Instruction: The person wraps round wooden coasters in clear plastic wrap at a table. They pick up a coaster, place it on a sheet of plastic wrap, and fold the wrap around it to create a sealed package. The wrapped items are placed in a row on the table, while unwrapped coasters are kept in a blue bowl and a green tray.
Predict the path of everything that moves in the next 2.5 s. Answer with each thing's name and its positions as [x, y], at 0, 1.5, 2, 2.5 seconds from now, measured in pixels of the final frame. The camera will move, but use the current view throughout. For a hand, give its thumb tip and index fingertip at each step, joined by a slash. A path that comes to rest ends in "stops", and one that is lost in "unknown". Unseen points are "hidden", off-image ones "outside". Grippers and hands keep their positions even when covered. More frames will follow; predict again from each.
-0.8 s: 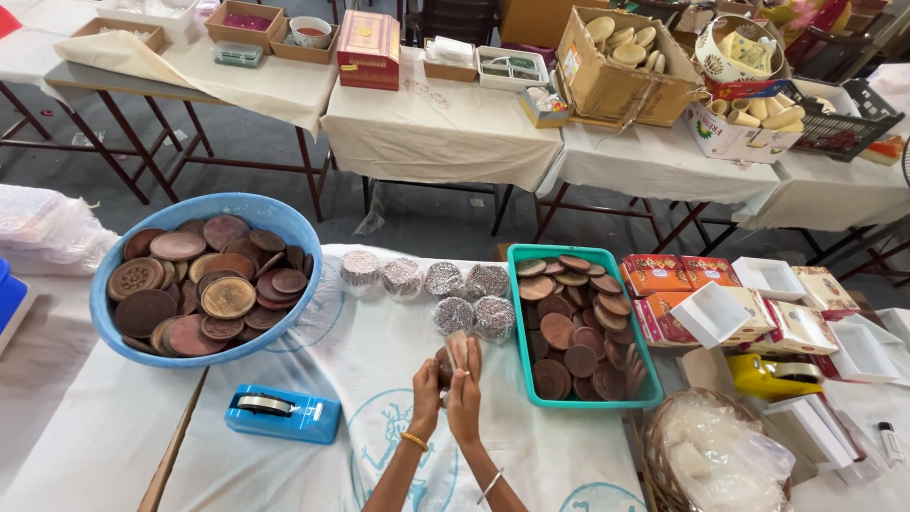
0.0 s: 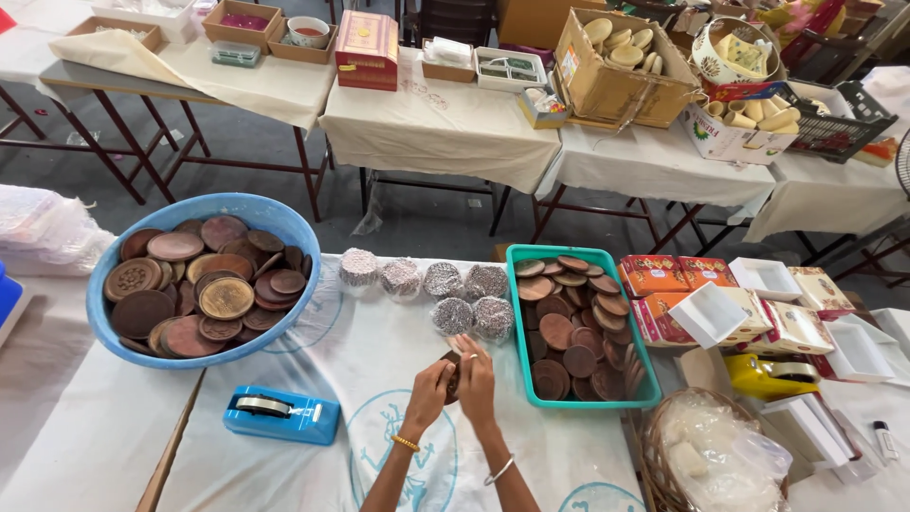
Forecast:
round brown wooden coaster: [451, 375] [465, 357] [456, 366] [452, 378]
crumpled beige cloth: hidden [471, 387] [468, 406] [552, 408]
left hand: [451, 362]/[452, 371] [454, 386]/[462, 380] [455, 391]/[456, 391] [444, 396]/[445, 400]
right hand: [464, 354]/[460, 336] [490, 371]/[463, 365] [470, 384]/[457, 391] [563, 406]/[557, 406]

